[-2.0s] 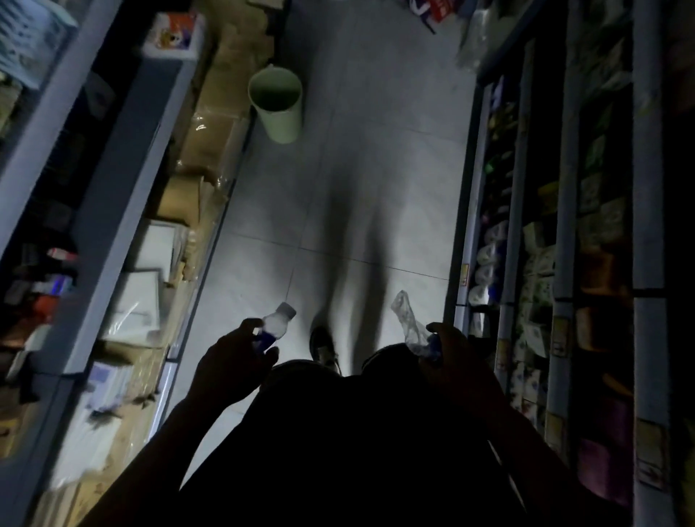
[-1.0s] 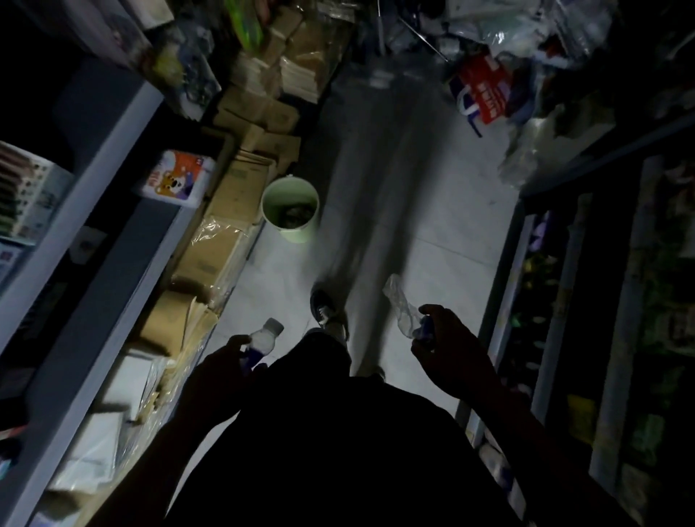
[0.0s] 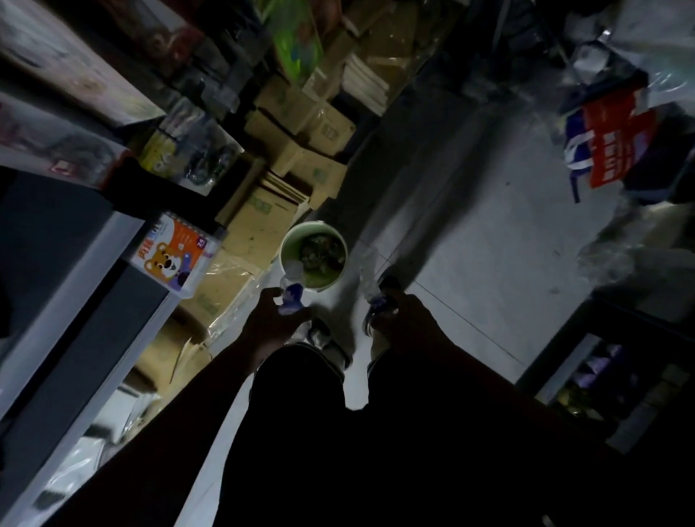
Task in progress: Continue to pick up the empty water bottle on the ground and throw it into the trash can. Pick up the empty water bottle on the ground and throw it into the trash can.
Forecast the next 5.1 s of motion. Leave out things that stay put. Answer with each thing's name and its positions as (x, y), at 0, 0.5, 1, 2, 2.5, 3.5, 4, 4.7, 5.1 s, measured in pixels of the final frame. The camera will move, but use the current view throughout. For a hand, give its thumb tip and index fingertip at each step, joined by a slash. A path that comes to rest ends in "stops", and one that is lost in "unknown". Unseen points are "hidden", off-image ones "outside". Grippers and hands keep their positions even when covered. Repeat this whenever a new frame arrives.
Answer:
small white-capped bottle with blue label: (291, 293) (307, 261) hidden hidden hidden hidden hidden hidden hidden
crushed clear bottle with blue label: (372, 287) (328, 256) hidden hidden hidden hidden hidden hidden hidden
left hand: (319, 309)/(288, 293) (315, 255)/(301, 268) (300, 290)/(300, 294) (376, 504)/(366, 494) outside outside outside outside outside
right hand: (374, 316)/(378, 303) (324, 263)/(333, 265) (335, 295)/(343, 290) (379, 411)/(373, 399) outside/(385, 525) outside outside outside outside

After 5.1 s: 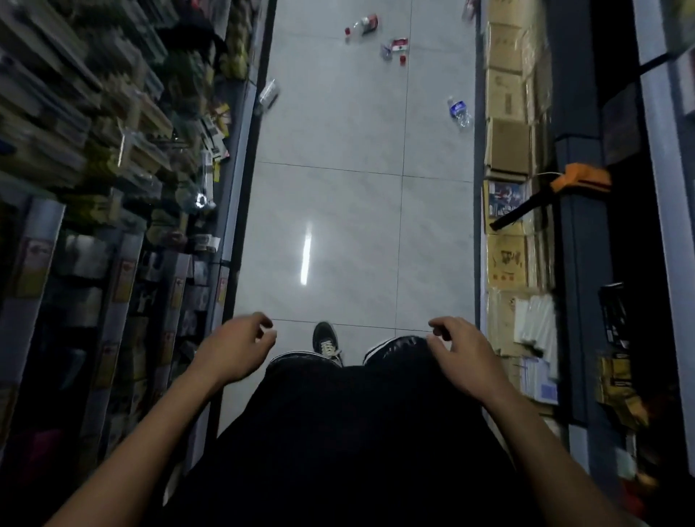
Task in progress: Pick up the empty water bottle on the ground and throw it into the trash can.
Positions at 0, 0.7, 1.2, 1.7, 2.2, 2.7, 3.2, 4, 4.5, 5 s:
clear bottle with white cap and bright blue label: (458, 112) (458, 112) (458, 112) (458, 112) (458, 112) (458, 112) (456, 113) (438, 72) outside outside
crushed bottle with red cap and red label: (400, 48) (400, 48) (400, 48) (400, 48) (400, 48) (400, 48) (400, 48) (415, 50) outside outside
left hand: (275, 329)/(271, 326) (342, 114)/(335, 123) outside outside outside (431, 26)/(428, 30) (416, 65)/(415, 60) (416, 52)/(418, 43) outside outside
right hand: (430, 333)/(430, 323) (469, 96)/(466, 99) outside outside outside (449, 48)/(453, 51) (446, 115)/(462, 107) (431, 69)/(448, 70) outside outside

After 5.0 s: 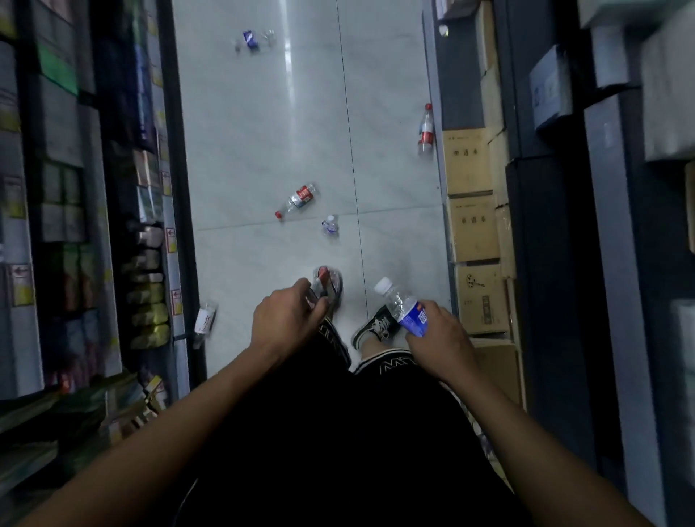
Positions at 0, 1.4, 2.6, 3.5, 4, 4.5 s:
clear bottle with white cap and bright blue label: (408, 312) outside outside outside outside outside
crushed bottle with red cap and red label: (318, 288) outside outside outside outside outside
left hand: (326, 297)/(307, 304) outside outside outside outside outside
right hand: (406, 333)/(414, 309) outside outside outside unknown

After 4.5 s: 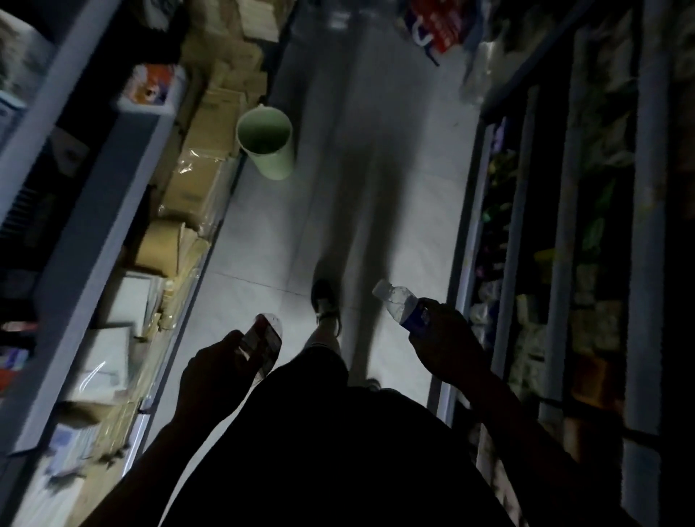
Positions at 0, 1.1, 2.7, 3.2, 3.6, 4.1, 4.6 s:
clear bottle with white cap and bright blue label: (407, 310) (355, 29) hidden hidden hidden hidden hidden
crushed bottle with red cap and red label: (262, 342) (261, 31) hidden hidden hidden hidden hidden
left hand: (261, 330)/(244, 345) (263, 26)/(252, 39) (261, 78)/(261, 83) unknown
right hand: (410, 325)/(412, 306) (357, 41)/(364, 29) (286, 79)/(295, 90) (369, 22)/(372, 34) (455, 34)/(460, 50) (441, 65)/(440, 85) (345, 88)/(340, 108)

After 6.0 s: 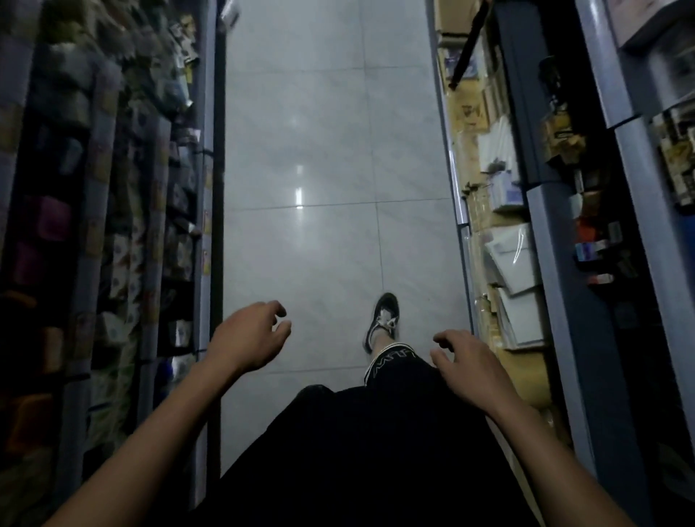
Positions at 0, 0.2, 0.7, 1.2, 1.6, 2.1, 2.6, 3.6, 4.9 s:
clear bottle with white label and red characters: (229, 14) (229, 14) (229, 14) (229, 14) (229, 14) (229, 14) (229, 14) (229, 14) outside
left hand: (292, 313)/(286, 306) (321, 255)/(314, 255) (285, 149)/(280, 159) outside outside outside outside outside outside
right hand: (437, 341)/(437, 332) (454, 260)/(452, 256) (407, 83)/(406, 87) outside outside outside outside outside outside

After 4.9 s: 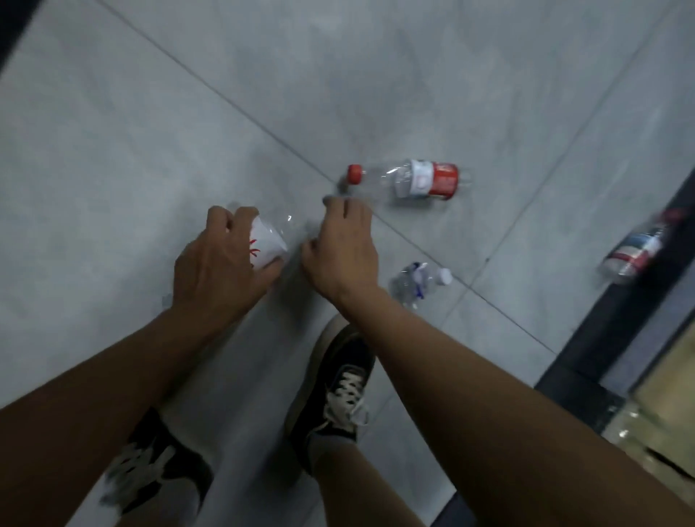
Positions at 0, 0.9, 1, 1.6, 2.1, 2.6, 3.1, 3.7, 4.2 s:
clear bottle with white label and red characters: (258, 243) (266, 334) (226, 458) hidden hidden hidden hidden hidden hidden
clear bottle with red cap and red-white label: (413, 179) (378, 288) (409, 390) hidden hidden hidden hidden hidden hidden
left hand: (284, 262)/(253, 218) (306, 383)/(233, 310) outside/(162, 409) unknown
right hand: (308, 244)/(325, 206) (365, 337)/(400, 283) (378, 450)/(436, 369) unknown

